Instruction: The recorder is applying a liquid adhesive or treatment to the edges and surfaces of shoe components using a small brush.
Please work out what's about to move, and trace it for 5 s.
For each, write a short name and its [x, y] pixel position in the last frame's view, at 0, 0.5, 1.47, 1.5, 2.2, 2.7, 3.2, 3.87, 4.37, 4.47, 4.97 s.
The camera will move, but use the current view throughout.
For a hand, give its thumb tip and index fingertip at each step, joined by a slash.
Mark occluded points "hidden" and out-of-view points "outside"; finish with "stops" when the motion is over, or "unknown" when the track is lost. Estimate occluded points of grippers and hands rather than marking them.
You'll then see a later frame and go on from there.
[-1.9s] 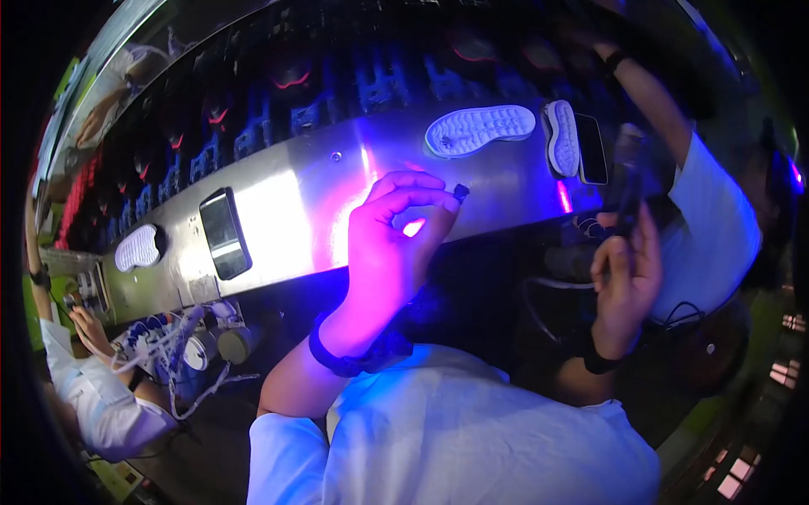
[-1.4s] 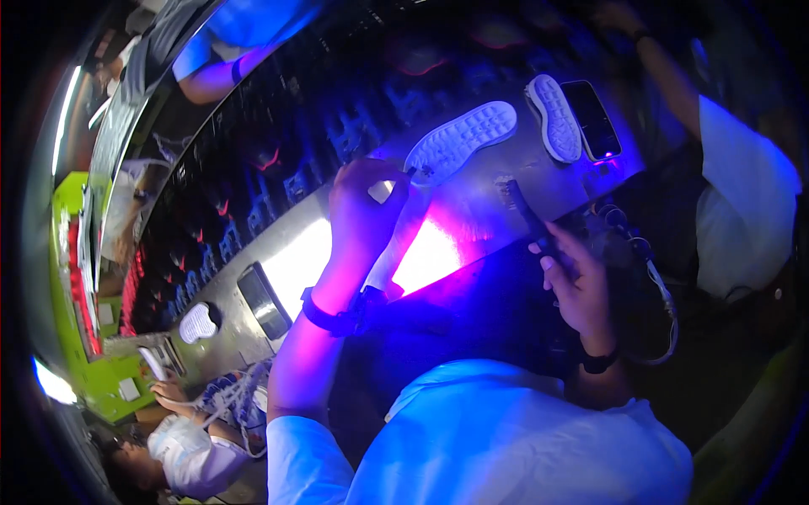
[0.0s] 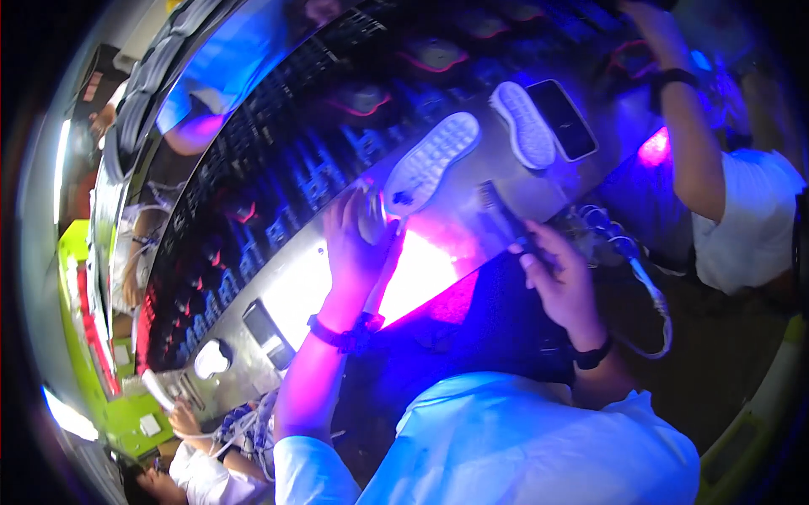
small dark-handled brush: [508, 225] [473, 197] [479, 186] [477, 183] [480, 175] [480, 177] [486, 187] [535, 238] [460, 246] [465, 245] [510, 212]
black shoe upper with red trim: [360, 98] [360, 98] hidden hidden hidden [405, 79] [348, 282] [338, 313] [312, 329] [310, 323] [308, 290]
left hand: [402, 226]/[364, 189] [402, 219]/[365, 178] [349, 86]/[352, 90] [339, 92]/[342, 96] [365, 102]/[365, 103] [363, 88]/[371, 90] [328, 328]/[315, 290] [424, 311]/[417, 279] [368, 328]/[285, 289] [363, 314]/[277, 283] [354, 286]/[292, 261]
right hand: [524, 257]/[524, 220] [490, 226]/[485, 197] [481, 219]/[478, 193] [483, 218]/[480, 192] [486, 211]/[487, 187] [481, 208]/[482, 183] [489, 215]/[485, 193] [541, 268]/[535, 247] [472, 269]/[469, 249] [476, 268]/[475, 247] [515, 241]/[514, 223]

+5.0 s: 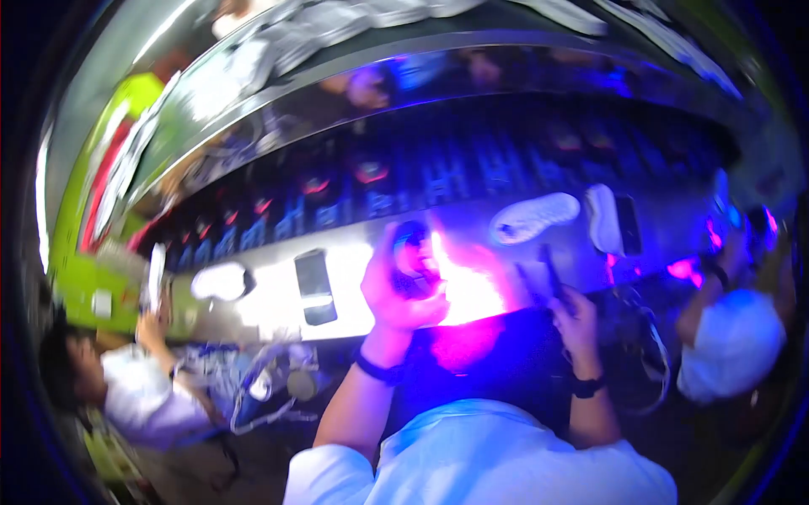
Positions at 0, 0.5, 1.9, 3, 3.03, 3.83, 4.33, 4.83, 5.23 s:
small dark-handled brush: [554, 278] [549, 245] [555, 239] [567, 238] [568, 239] [578, 235] [584, 232] [583, 231] [566, 275]
black shoe upper with red trim: [413, 261] [407, 257] [422, 252] [446, 250] [447, 250] [467, 243] [466, 240] [470, 243] [472, 325]
left hand: [441, 278]/[403, 232] [419, 275]/[400, 244] [437, 257]/[400, 225] [467, 259]/[423, 221] [468, 259]/[424, 221] [487, 257]/[443, 217] [502, 257]/[452, 219] [500, 256]/[453, 214] [513, 357]/[475, 309]
right hand: [550, 301]/[552, 288] [548, 263]/[546, 256] [550, 263]/[551, 251] [563, 263]/[564, 251] [564, 263]/[564, 251] [573, 259]/[572, 244] [577, 256]/[577, 242] [580, 254]/[580, 243] [573, 290]/[573, 275]

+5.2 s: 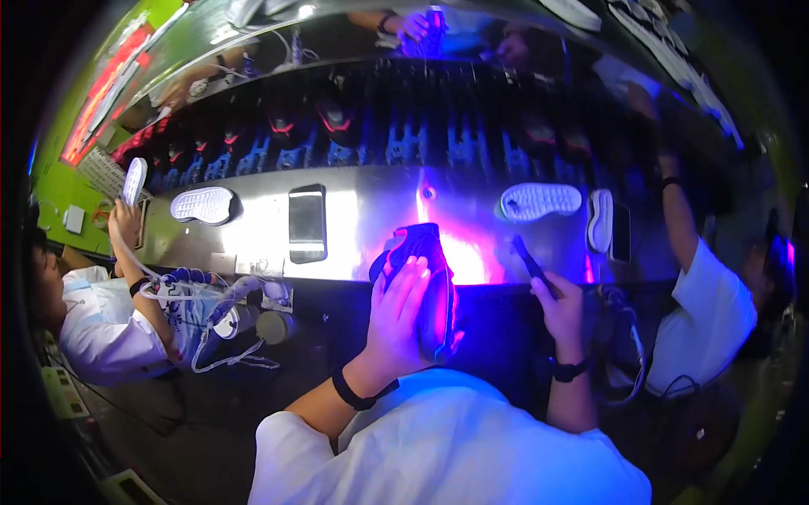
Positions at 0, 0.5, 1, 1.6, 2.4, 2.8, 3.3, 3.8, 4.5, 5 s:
small dark-handled brush: [531, 265] [480, 257] [481, 287] [484, 296] [509, 311] [517, 313] [537, 315] [562, 287] [523, 237] [563, 239]
black shoe upper with red trim: [421, 288] [419, 296] [422, 293] [425, 291] [443, 279] [450, 271] [474, 263] [497, 241] [462, 209] [475, 238]
left hand: [458, 331]/[426, 270] [429, 350]/[429, 321] [430, 347]/[433, 324] [436, 351]/[440, 317] [470, 335]/[463, 281] [481, 326]/[471, 268] [502, 292]/[489, 232] [518, 266]/[505, 203] [447, 251]/[453, 176] [443, 269]/[467, 207]
right hand: [535, 281]/[538, 267] [485, 273]/[486, 261] [483, 300]/[485, 286] [490, 311]/[487, 301] [519, 324]/[512, 313] [522, 329]/[517, 316] [543, 330]/[534, 321] [564, 306]/[570, 289] [527, 249]/[521, 239] [577, 261]/[576, 238]

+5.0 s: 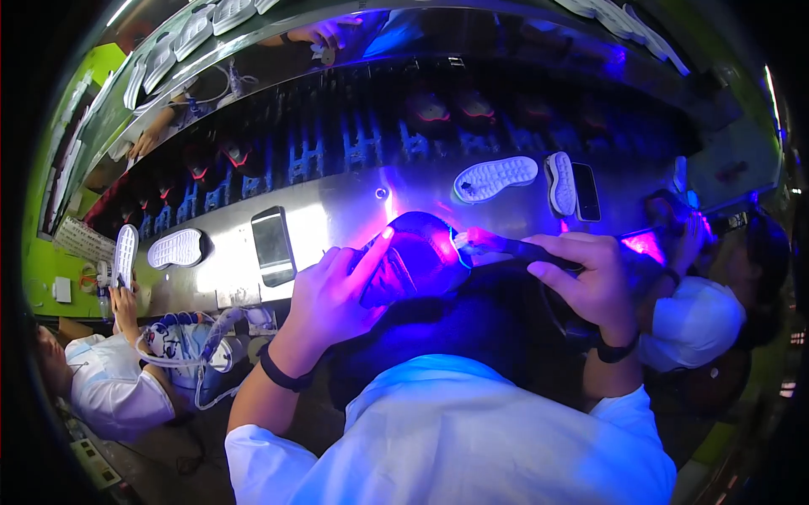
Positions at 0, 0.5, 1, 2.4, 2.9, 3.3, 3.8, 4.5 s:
small dark-handled brush: [512, 247] [517, 252] [484, 219] [501, 276] [535, 282] [528, 256] [490, 233] [499, 253]
black shoe upper with red trim: [411, 259] [427, 274] [435, 263] [437, 270] [439, 263] [436, 267] [414, 263] [424, 277]
left hand: [386, 296]/[389, 231] [405, 326]/[405, 243] [448, 315]/[433, 240] [421, 267]/[415, 245] [427, 243]/[420, 231] [400, 245]/[428, 254] [382, 266]/[428, 274] [403, 254]/[443, 258]
right hand: [533, 273]/[530, 243] [534, 270]/[530, 242] [502, 243]/[493, 216] [516, 295]/[509, 276] [543, 299]/[543, 277] [543, 272]/[540, 249] [512, 248]/[505, 221] [504, 267]/[499, 243]

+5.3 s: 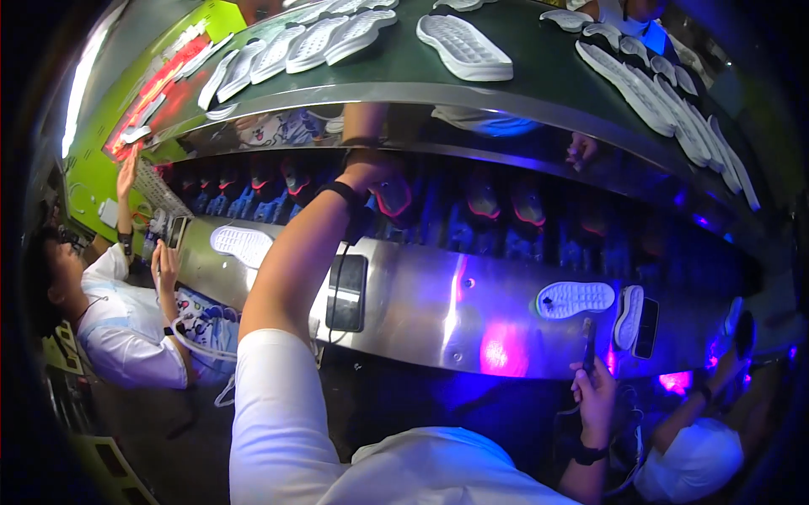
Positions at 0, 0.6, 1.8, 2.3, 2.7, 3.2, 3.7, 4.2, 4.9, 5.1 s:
small dark-handled brush: [589, 347] [586, 349] [594, 355] [610, 391] [535, 359] [518, 362] [515, 403] [522, 369] [533, 405] [538, 411]
black shoe upper with red trim: [392, 193] [446, 196] stops
black shoe upper with red trim: [482, 199] [479, 187] [486, 345] [502, 321] [460, 372] [463, 377] [465, 373] [465, 370] [468, 361] [477, 361]
left hand: [411, 183]/[403, 181] [497, 177]/[476, 158] [457, 365]/[491, 334] [503, 355]/[538, 306] [476, 426]/[470, 390] [456, 423]/[471, 404] [456, 417]/[471, 400] [465, 417]/[479, 395] [493, 413]/[503, 376] [502, 404]/[516, 368]
right hand: [581, 375]/[591, 354] [573, 367]/[581, 351] [586, 373]/[599, 351] [598, 408]/[613, 380] [539, 374]/[543, 349] [519, 375]/[521, 351] [513, 419]/[515, 395] [520, 384]/[520, 362] [530, 422]/[531, 395] [533, 430]/[536, 401]

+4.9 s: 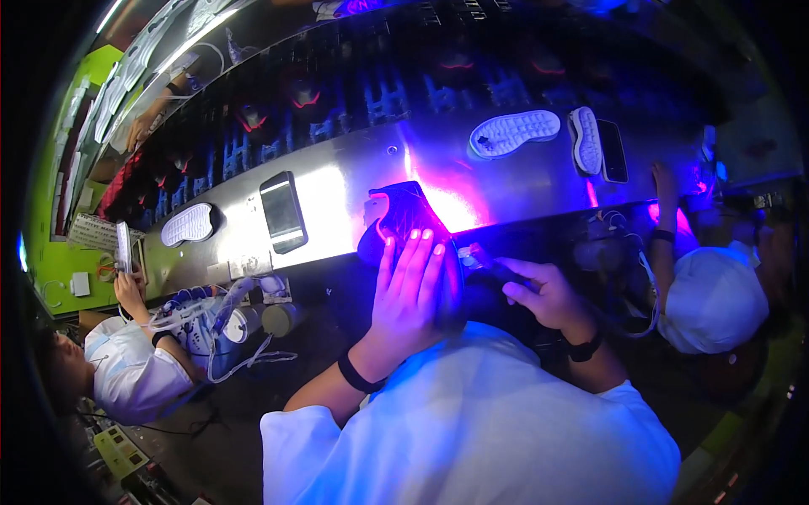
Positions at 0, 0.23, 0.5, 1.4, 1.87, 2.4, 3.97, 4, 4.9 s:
small dark-handled brush: [498, 269] [507, 275] [524, 292] [533, 169] [518, 161] [518, 181] [553, 239] [555, 235] [549, 163]
black shoe upper with red trim: [407, 246] [415, 243] [434, 238] [446, 151] [430, 186] [444, 220] [442, 222] [444, 222] [468, 193]
left hand: [454, 293]/[438, 245] [457, 279]/[447, 230] [472, 255]/[461, 207] [475, 190]/[445, 105] [434, 246]/[413, 153] [458, 276]/[445, 185] [422, 189]/[426, 187] [422, 188]/[430, 190] [420, 194]/[466, 206]
right hand: [503, 290]/[491, 258] [510, 298]/[499, 263] [523, 316]/[516, 282] [536, 192]/[532, 154] [522, 184]/[510, 148] [527, 208]/[509, 170] [571, 259]/[557, 227] [569, 257]/[556, 225] [565, 183]/[546, 143]

